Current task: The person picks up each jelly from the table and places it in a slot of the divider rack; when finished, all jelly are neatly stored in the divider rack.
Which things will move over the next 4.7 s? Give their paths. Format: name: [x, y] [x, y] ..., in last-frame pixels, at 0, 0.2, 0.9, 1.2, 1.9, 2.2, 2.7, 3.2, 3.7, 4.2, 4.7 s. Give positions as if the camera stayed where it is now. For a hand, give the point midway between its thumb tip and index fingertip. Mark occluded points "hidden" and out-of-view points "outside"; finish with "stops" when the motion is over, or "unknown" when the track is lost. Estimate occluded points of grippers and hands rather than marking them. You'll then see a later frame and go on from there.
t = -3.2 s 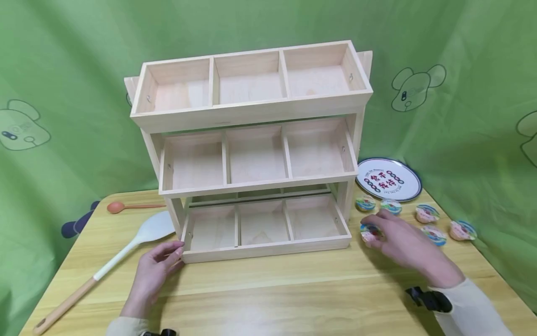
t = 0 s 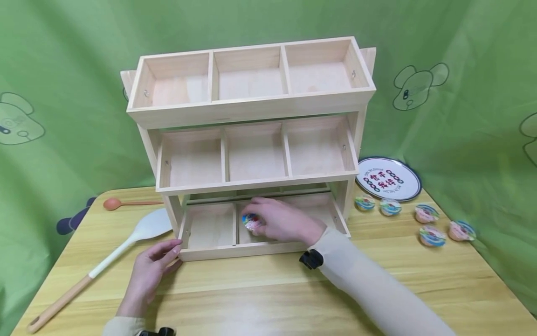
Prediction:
pink jelly cup with colorful lid: [251, 222] [242, 222] [210, 227] [198, 232] stops
right hand: [260, 223] [252, 223] [221, 228] [211, 232] [205, 237] [208, 234] [237, 223] [277, 229] [318, 226] [368, 221] [408, 225]

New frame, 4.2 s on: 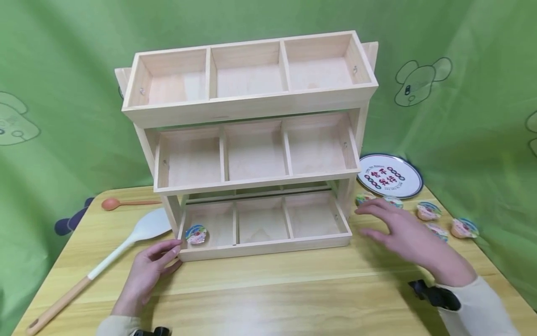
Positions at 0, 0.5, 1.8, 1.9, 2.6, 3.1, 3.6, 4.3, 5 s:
orange jelly cup with colorful lid: [438, 232] hidden [433, 235] [432, 235] [427, 233] [416, 232] [403, 232] [378, 228] [346, 220]
right hand: [369, 220] [410, 223] [432, 225] [432, 226] [427, 227] [415, 226] [403, 228] [380, 224] [350, 218]

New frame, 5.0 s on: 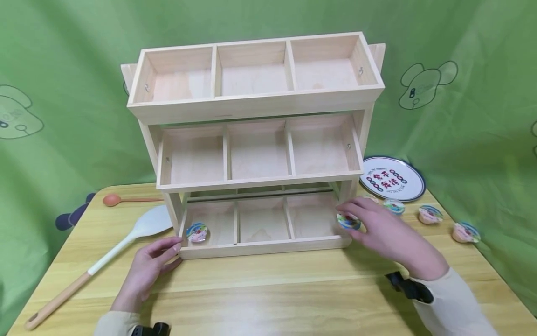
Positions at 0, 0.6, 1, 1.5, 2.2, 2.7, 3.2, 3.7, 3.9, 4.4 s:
orange jelly cup with colorful lid: [349, 221] [326, 223] [312, 223] [292, 221] [263, 221] [243, 222] [225, 221] [217, 224] stops
right hand: [352, 219] [332, 222] [318, 223] [298, 222] [271, 221] [251, 222] [234, 221] [226, 221] stops

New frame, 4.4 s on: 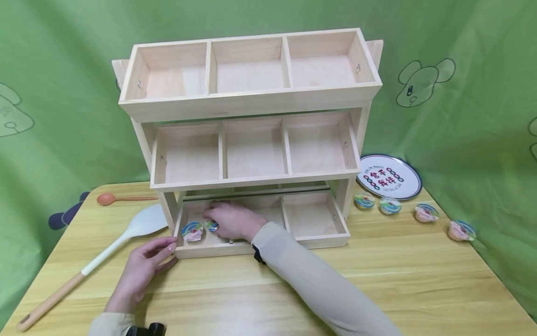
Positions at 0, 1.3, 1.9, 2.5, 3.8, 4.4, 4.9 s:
right hand: [223, 223] [266, 216] [295, 221] [328, 224] [385, 211] [392, 202] [391, 202]

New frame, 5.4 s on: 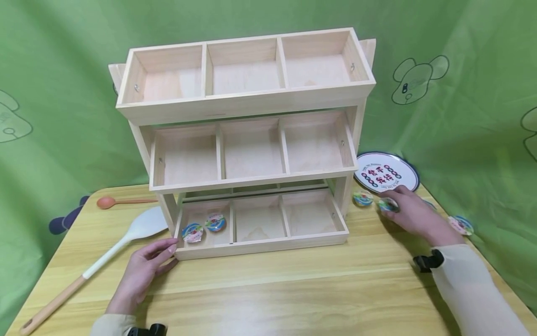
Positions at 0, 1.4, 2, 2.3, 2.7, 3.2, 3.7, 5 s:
jelly cup with blue-green lid: [388, 205] [388, 218] [368, 222] [353, 224] [336, 225] [321, 221] [307, 223] [256, 226]
right hand: [391, 203] [389, 216] [369, 220] [356, 223] [341, 224] [326, 221] [313, 223] [263, 224]

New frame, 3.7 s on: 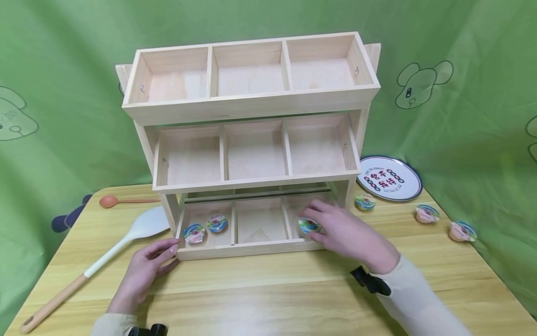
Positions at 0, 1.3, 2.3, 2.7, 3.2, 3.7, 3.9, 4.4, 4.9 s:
jelly cup with blue-green lid: [309, 226] [258, 227] [248, 231] stops
right hand: [315, 226] [265, 226] [255, 231] [274, 224] [303, 222] [334, 215] [346, 217] [378, 207] [376, 203]

